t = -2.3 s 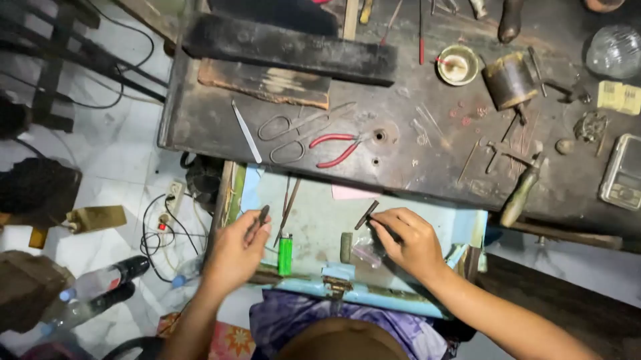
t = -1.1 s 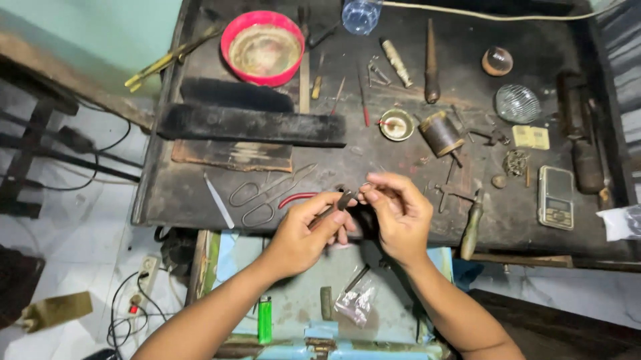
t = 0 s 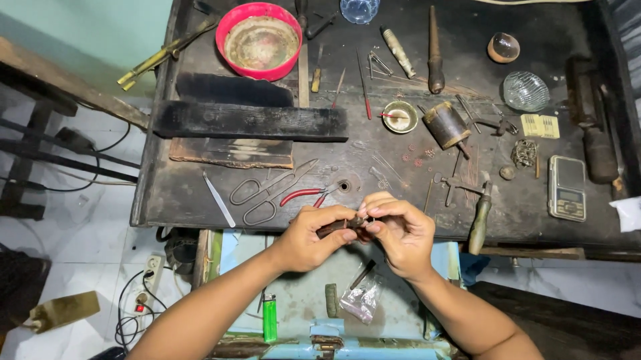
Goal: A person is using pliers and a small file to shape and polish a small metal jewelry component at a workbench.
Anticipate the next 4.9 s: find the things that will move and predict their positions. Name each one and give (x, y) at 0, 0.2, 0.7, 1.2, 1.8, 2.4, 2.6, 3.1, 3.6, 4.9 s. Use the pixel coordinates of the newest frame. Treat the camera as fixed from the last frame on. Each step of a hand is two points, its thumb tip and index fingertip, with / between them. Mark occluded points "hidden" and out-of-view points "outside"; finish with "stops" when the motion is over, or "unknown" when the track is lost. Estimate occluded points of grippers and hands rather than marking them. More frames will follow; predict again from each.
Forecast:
brown-handled pliers: (338, 228) (336, 229) (335, 244) (334, 246) (334, 255) (339, 257) (342, 255) (340, 254) (338, 256) (347, 246)
small metal jewelry ring: (365, 221) (364, 224) (360, 244) (356, 250) (357, 261) (358, 261) (360, 259) (360, 257) (361, 261) (365, 246)
left hand: (356, 227)/(364, 223) (359, 233)/(364, 228) (359, 252)/(347, 254) (358, 257)/(343, 262) (354, 271)/(351, 266) (361, 264)/(353, 266) (360, 262)/(352, 264) (362, 263)/(349, 268) (361, 266)/(349, 270) (366, 253)/(350, 255)
right hand: (368, 222)/(370, 214) (365, 227)/(369, 222) (359, 245)/(361, 238) (360, 250)/(358, 246) (362, 253)/(367, 267) (363, 254)/(369, 273) (363, 252)/(369, 271) (364, 259)/(363, 261) (362, 262)/(361, 258) (369, 250)/(370, 251)

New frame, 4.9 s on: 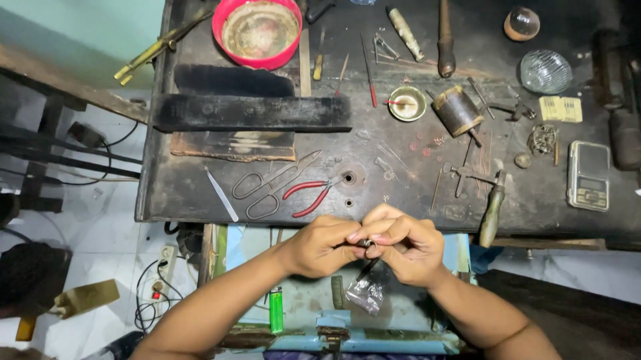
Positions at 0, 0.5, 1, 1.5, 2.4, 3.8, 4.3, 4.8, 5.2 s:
brown-handled pliers: (349, 243) (343, 245) (340, 246) (345, 243) (340, 212) (350, 214) (359, 226) (364, 216) (364, 209)
small metal jewelry ring: (367, 243) (364, 245) (363, 248) (365, 246) (361, 213) (364, 217) (372, 226) (375, 215) (376, 209)
left hand: (367, 250)/(351, 252) (366, 254)/(347, 257) (363, 254)/(343, 258) (357, 251)/(354, 250) (362, 218)/(353, 221) (357, 220)/(351, 227) (364, 229)/(355, 230) (363, 217)/(355, 224) (364, 212)/(376, 198)
right hand: (369, 248)/(371, 249) (365, 248)/(370, 249) (364, 250)/(368, 251) (371, 249)/(369, 238) (359, 217)/(359, 207) (368, 216)/(365, 216) (368, 218)/(376, 236) (377, 216)/(374, 209) (375, 214)/(385, 210)

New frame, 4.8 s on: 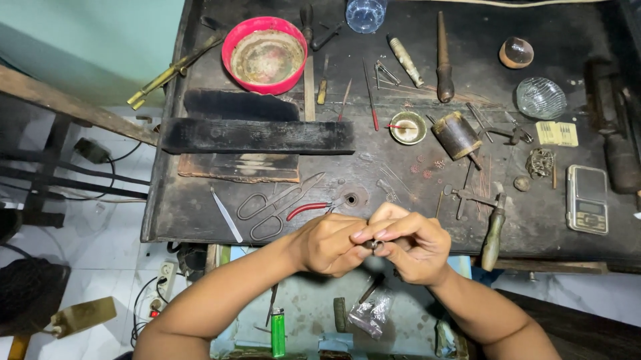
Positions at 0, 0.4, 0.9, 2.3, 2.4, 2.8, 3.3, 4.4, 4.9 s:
brown-handled pliers: (365, 244) (365, 239) (363, 241) (360, 260) (359, 262) (356, 261) (364, 255) (360, 257) (357, 264)
small metal jewelry ring: (376, 245) (377, 239) (373, 240) (369, 262) (368, 264) (365, 262) (372, 255) (369, 258) (364, 264)
left hand: (364, 246)/(356, 251) (364, 242)/(376, 227) (357, 229)/(375, 229) (373, 259)/(351, 258) (372, 255)/(351, 260) (367, 255)/(350, 257) (382, 254)/(364, 256) (379, 260)/(363, 255) (367, 277)/(358, 261)
right hand: (377, 247)/(375, 239) (375, 244)/(385, 240) (371, 246)/(383, 246) (374, 255)/(384, 263) (372, 255)/(385, 266) (368, 270)/(381, 261) (368, 256)/(378, 258) (368, 257)/(376, 260) (366, 253)/(369, 266)

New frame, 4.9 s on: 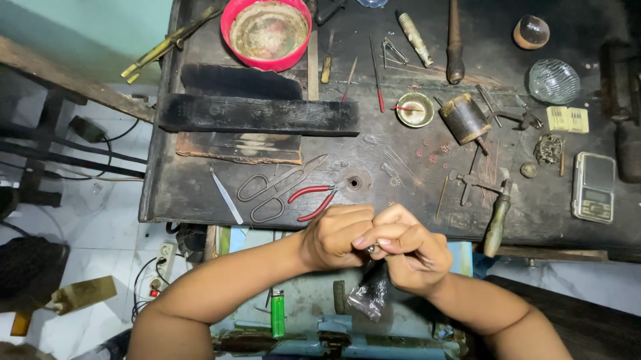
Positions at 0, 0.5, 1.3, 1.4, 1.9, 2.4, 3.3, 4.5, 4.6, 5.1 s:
brown-handled pliers: (364, 249) (361, 253) (367, 242) (368, 241) (364, 241) (361, 243) (362, 256) (329, 304) stops
small metal jewelry ring: (372, 249) (370, 254) (376, 241) (377, 240) (376, 237) (371, 239) (373, 253) (389, 187) stops
left hand: (375, 262)/(364, 245) (380, 251)/(369, 251) (383, 231)/(367, 241) (383, 233)/(368, 241) (390, 234)/(368, 240) (390, 238)/(368, 245) (391, 260)/(367, 261) (342, 273)/(346, 263) (334, 232)/(339, 209) (323, 204)/(335, 189)
right hand: (374, 238)/(376, 251) (384, 245)/(382, 253) (383, 242)/(380, 237) (384, 241)/(380, 238) (385, 237)/(380, 235) (372, 242)/(373, 238) (383, 244)/(386, 256) (396, 190)/(408, 176) (394, 189)/(408, 173) (397, 194)/(407, 176)

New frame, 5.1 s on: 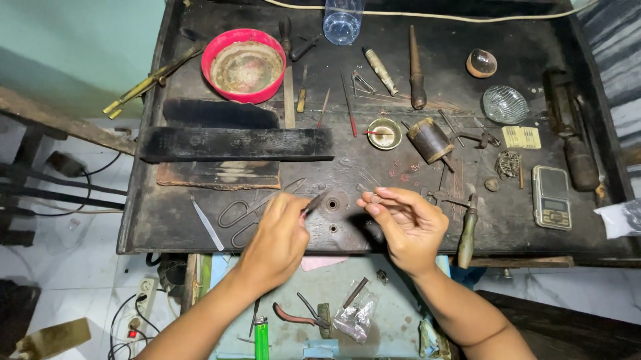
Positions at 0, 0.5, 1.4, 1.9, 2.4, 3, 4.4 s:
red-handled pliers: (306, 209) (336, 232) (325, 261) (319, 272) (320, 267) (321, 266) (323, 283)
small metal jewelry ring: (364, 202) (360, 215) (344, 247) (335, 257) (335, 255) (335, 254) (338, 270)
left hand: (301, 220)/(312, 206) (352, 235)/(361, 239) (336, 263)/(333, 276) (329, 271)/(328, 297) (328, 270)/(325, 297) (328, 270)/(326, 299) (332, 285)/(331, 304)
right hand: (369, 207)/(377, 190) (363, 221)/(372, 206) (348, 259)/(358, 244) (336, 264)/(340, 256) (338, 261)/(339, 256) (339, 261)/(339, 257) (342, 279)/(350, 258)

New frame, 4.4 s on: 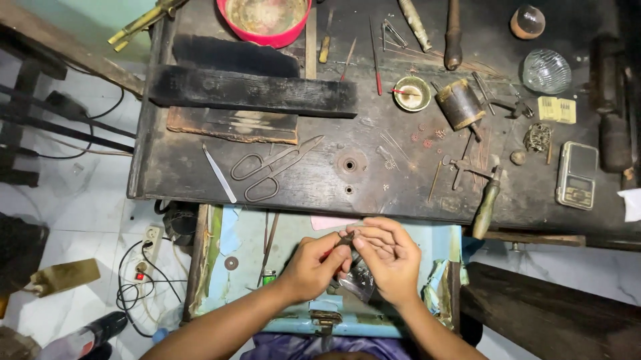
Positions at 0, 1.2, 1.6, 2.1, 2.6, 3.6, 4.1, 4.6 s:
red-handled pliers: (339, 245) (352, 238) (347, 239) (342, 238) (340, 232) (341, 230) (342, 231) (350, 248)
small metal jewelry ring: (354, 234) (373, 229) (369, 226) (359, 223) (352, 219) (352, 219) (352, 218) (364, 242)
left hand: (348, 248)/(345, 266) (365, 242)/(369, 247) (358, 243)/(353, 264) (349, 241)/(350, 263) (346, 236)/(346, 260) (346, 233)/(345, 263) (347, 235)/(348, 264) (357, 254)/(357, 268)
right hand: (357, 243)/(366, 223) (378, 236)/(386, 223) (367, 238)/(380, 220) (358, 232)/(364, 226) (350, 225)/(355, 220) (355, 226)/(355, 226) (355, 227)/(356, 226) (367, 248)/(368, 235)

